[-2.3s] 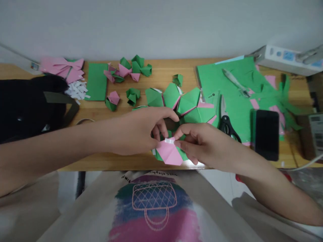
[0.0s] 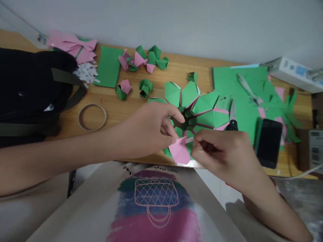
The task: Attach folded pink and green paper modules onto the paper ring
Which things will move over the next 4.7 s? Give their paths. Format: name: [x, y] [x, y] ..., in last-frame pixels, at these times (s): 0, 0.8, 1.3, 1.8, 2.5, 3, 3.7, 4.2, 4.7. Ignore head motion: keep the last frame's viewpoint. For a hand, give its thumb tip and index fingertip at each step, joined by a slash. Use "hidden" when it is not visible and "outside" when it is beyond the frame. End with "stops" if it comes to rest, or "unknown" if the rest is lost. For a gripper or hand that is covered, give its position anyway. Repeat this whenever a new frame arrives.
green and pink paper ring: [188, 122] [179, 127] [179, 127] [184, 123] [186, 122] [188, 123] [188, 122] [187, 122] [184, 122]
left hand: [174, 140]/[183, 126] [102, 71]/[109, 80] [76, 49]/[79, 54] unknown
right hand: [200, 145]/[201, 156] [143, 101]/[149, 115] [209, 108]/[209, 120] [194, 148]/[182, 142] [191, 147]/[185, 146] [191, 144]/[183, 149] [192, 142]/[185, 149] [191, 140]/[195, 150] [189, 140]/[187, 150]

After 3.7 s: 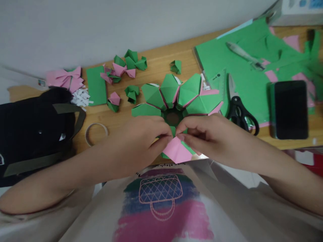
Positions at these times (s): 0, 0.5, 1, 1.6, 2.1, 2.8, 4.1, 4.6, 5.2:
green and pink paper ring: [173, 118] [174, 118] [171, 118] [172, 119] [172, 119] [172, 121] [175, 126] [179, 121] [180, 120]
folded pink paper module: [177, 151] [178, 151] [178, 151] [179, 153] [177, 153] [178, 153] [191, 156] [196, 151] [195, 150]
left hand: [168, 133]/[165, 147] [182, 147]/[170, 160] [200, 211]/[180, 202] [167, 144]/[172, 143] [163, 144]/[176, 135] [172, 142]/[180, 146] [178, 157]/[194, 134] [182, 161]/[187, 134] [178, 143]/[189, 133]
right hand: [183, 136]/[178, 145] [184, 134]/[189, 144] [181, 135]/[181, 146] [184, 136]/[182, 146] [185, 136]/[182, 148] [193, 144]/[188, 158] [179, 165]/[197, 142] [205, 150]/[200, 148] [206, 150]/[201, 153]

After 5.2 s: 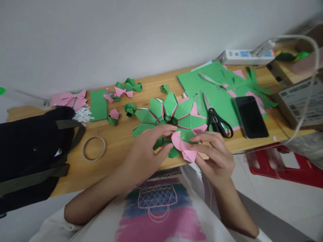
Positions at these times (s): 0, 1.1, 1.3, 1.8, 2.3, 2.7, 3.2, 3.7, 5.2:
green and pink paper ring: [169, 124] [170, 123] [171, 123] [171, 124] [169, 124] [169, 126] [169, 129] [167, 132] [169, 128]
folded pink paper module: [184, 147] [185, 146] [186, 146] [187, 149] [188, 149] [187, 150] [176, 152] [179, 158] [187, 155]
left hand: [169, 142]/[177, 133] [173, 155]/[182, 146] [175, 154]/[183, 146] [177, 158]/[185, 152] [179, 157]/[184, 152] [174, 153]/[179, 146] [174, 158]/[173, 154] [167, 160]/[171, 157] [165, 155]/[171, 152]
right hand: [193, 148]/[188, 148] [188, 150]/[182, 151] [190, 151]/[186, 151] [192, 150]/[191, 152] [193, 152]/[191, 155] [200, 152]/[192, 146] [184, 171]/[177, 161] [172, 161]/[173, 151] [188, 160]/[186, 151]

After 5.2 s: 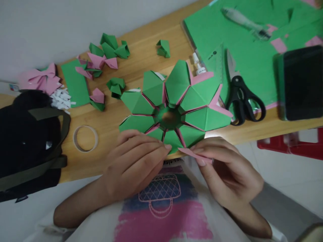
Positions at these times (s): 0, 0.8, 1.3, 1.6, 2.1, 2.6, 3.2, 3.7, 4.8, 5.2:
folded pink paper module: [196, 156] [199, 156] [198, 159] [198, 159] [200, 159] [201, 158] [201, 157] [197, 160] stops
left hand: [164, 154]/[172, 153] [165, 156]/[172, 152] [167, 161]/[176, 158] [164, 162]/[177, 161] [165, 161]/[178, 160] [164, 162]/[178, 161] [166, 163]/[178, 161] [162, 161]/[179, 158] [168, 160]/[181, 152] [172, 150]/[181, 152]
right hand: [197, 160]/[195, 154] [197, 158]/[191, 147] [192, 157]/[189, 156] [193, 157]/[189, 157] [195, 157]/[190, 157] [195, 155]/[191, 156] [195, 154]/[191, 154] [194, 158]/[185, 158] [194, 161]/[189, 154] [197, 167]/[191, 153]

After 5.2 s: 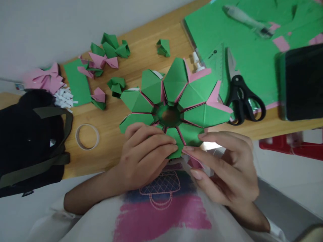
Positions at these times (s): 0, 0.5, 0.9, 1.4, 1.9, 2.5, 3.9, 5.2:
left hand: [170, 148]/[178, 151] [173, 151]/[178, 150] [174, 155]/[180, 153] [175, 157]/[181, 148] [174, 155]/[179, 148] [177, 156]/[179, 149] [180, 160]/[182, 152] [180, 166]/[185, 158]
right hand: [194, 165]/[188, 152] [193, 170]/[188, 152] [195, 176]/[188, 157] [194, 158]/[195, 155] [199, 156]/[197, 155] [202, 157]/[198, 157] [199, 161]/[193, 161] [212, 180]/[190, 166]

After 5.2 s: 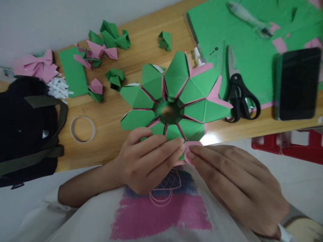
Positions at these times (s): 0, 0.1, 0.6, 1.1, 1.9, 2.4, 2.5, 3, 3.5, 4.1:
green and pink paper ring: [169, 110] [169, 110] [171, 111] [173, 113] [170, 117] [172, 107] [172, 104] stops
folded pink paper module: [192, 151] [192, 151] [194, 150] [199, 146] [197, 137] [204, 141] [205, 140] [199, 137] [200, 140] [200, 144]
left hand: [177, 158]/[182, 151] [177, 160]/[182, 151] [180, 149]/[180, 150] [182, 139]/[164, 145] [181, 140]/[165, 137] [172, 129]/[168, 140] [173, 129]/[170, 141] [175, 134]/[176, 139] [173, 124]/[171, 133] [171, 128]/[170, 137]
right hand: [208, 171]/[186, 159] [204, 167]/[186, 156] [191, 156]/[186, 145] [194, 149]/[192, 143] [189, 137]/[185, 127] [190, 135]/[185, 135] [192, 135]/[188, 136] [195, 139]/[190, 139] [193, 147]/[241, 126] [195, 139]/[196, 139]

